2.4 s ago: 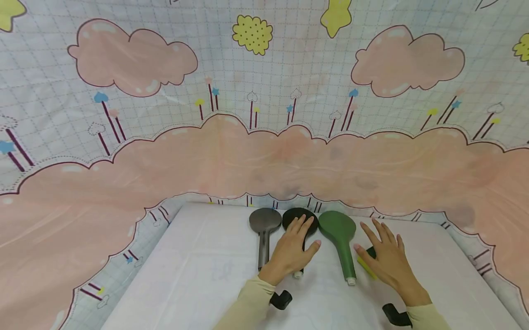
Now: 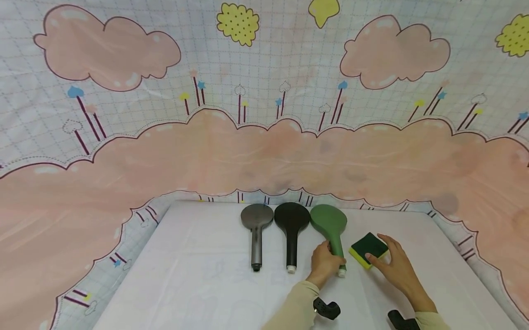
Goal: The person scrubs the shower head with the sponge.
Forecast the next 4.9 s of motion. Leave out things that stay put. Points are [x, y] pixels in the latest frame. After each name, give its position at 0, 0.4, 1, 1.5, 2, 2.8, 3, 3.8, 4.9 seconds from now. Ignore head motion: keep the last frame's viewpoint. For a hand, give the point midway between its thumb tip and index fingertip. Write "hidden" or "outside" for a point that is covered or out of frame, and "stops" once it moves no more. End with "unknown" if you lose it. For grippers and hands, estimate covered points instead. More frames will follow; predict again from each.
green shower head: [331, 227] [331, 228] [332, 226] [335, 221] [329, 215] [318, 207] [316, 207] [302, 205] [292, 203]
green and yellow sponge: [369, 250] [368, 250] [367, 250] [367, 251] [367, 250] [369, 243] [367, 239] [356, 226] [317, 218]
left hand: [335, 252] [335, 250] [332, 248] [330, 249] [320, 245] [306, 238] [300, 237] [287, 231] [276, 229]
right hand: [365, 245] [363, 245] [360, 247] [357, 250] [357, 250] [358, 241] [356, 238] [346, 227] [306, 224]

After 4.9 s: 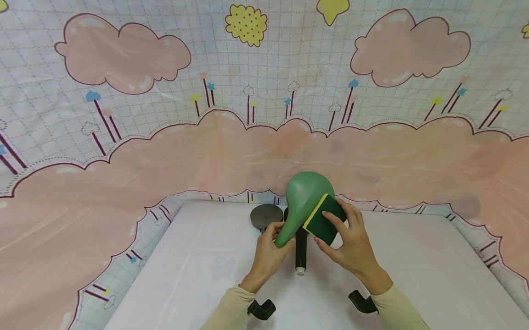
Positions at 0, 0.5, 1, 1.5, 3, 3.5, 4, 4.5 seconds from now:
green and yellow sponge: [325, 219] [322, 220] [319, 221] [328, 216] [334, 214] [320, 223] [330, 215] [338, 213]
left hand: [285, 231] [286, 232] [283, 233] [282, 237] [282, 239] [282, 237] [281, 238] [278, 243]
right hand: [315, 227] [311, 228] [310, 229] [318, 223] [324, 222] [310, 232] [320, 222] [329, 219]

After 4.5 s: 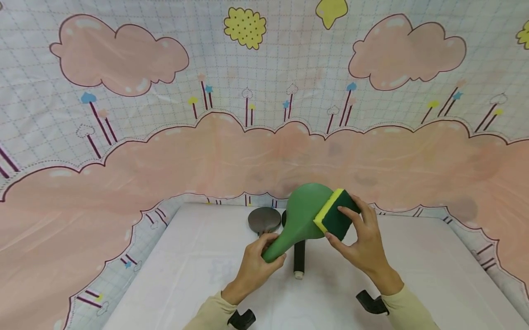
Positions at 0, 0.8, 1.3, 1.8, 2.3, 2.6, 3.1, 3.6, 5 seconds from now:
green shower head: [302, 217] [300, 214] [305, 220] [304, 224] [299, 223] [303, 226] [300, 225] [298, 225] [304, 232]
green and yellow sponge: [337, 215] [324, 223] [338, 214] [337, 217] [324, 223] [334, 216] [341, 213] [324, 220] [327, 213]
right hand: [329, 222] [314, 232] [331, 220] [328, 224] [314, 231] [325, 224] [332, 220] [314, 228] [318, 221]

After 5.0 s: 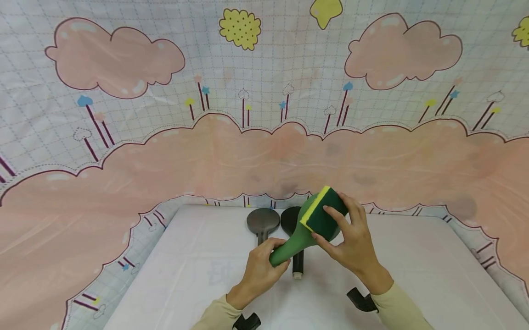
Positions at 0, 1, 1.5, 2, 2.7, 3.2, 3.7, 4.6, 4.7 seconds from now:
green shower head: [302, 233] [297, 222] [298, 210] [296, 208] stops
left hand: [283, 252] [281, 247] [281, 243] [279, 240] [280, 238] stops
right hand: [314, 221] [313, 223] [307, 230] [316, 224] [319, 221] [317, 221] stops

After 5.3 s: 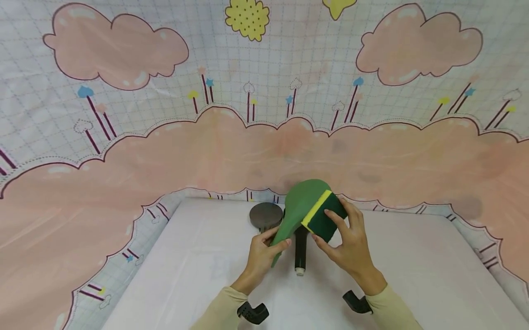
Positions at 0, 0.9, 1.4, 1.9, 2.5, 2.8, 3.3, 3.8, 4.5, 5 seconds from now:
green shower head: [296, 211] [296, 210] [297, 208] [302, 206] [302, 205] [301, 206] [301, 203] [300, 201] [300, 201] [305, 199]
green and yellow sponge: [325, 216] [322, 213] [315, 220] [316, 220] [312, 227] [311, 233] [307, 242] [303, 247] [305, 242] [310, 235]
left hand: [282, 233] [282, 231] [283, 228] [293, 238] [289, 234] [288, 233] [287, 229] stops
right hand: [314, 224] [312, 221] [305, 228] [306, 228] [302, 238] [301, 243] [295, 253] [294, 259] [295, 252] [300, 246]

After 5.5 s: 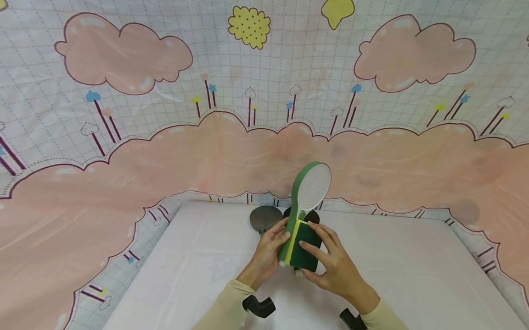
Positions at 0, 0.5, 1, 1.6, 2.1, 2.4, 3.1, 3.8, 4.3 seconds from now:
green and yellow sponge: [303, 246] [306, 242] [310, 236] [302, 249] [306, 243] [308, 238] [300, 249] [308, 240] [308, 243]
right hand: [294, 257] [296, 253] [300, 245] [292, 261] [296, 253] [298, 248] [291, 261] [299, 250] [298, 253]

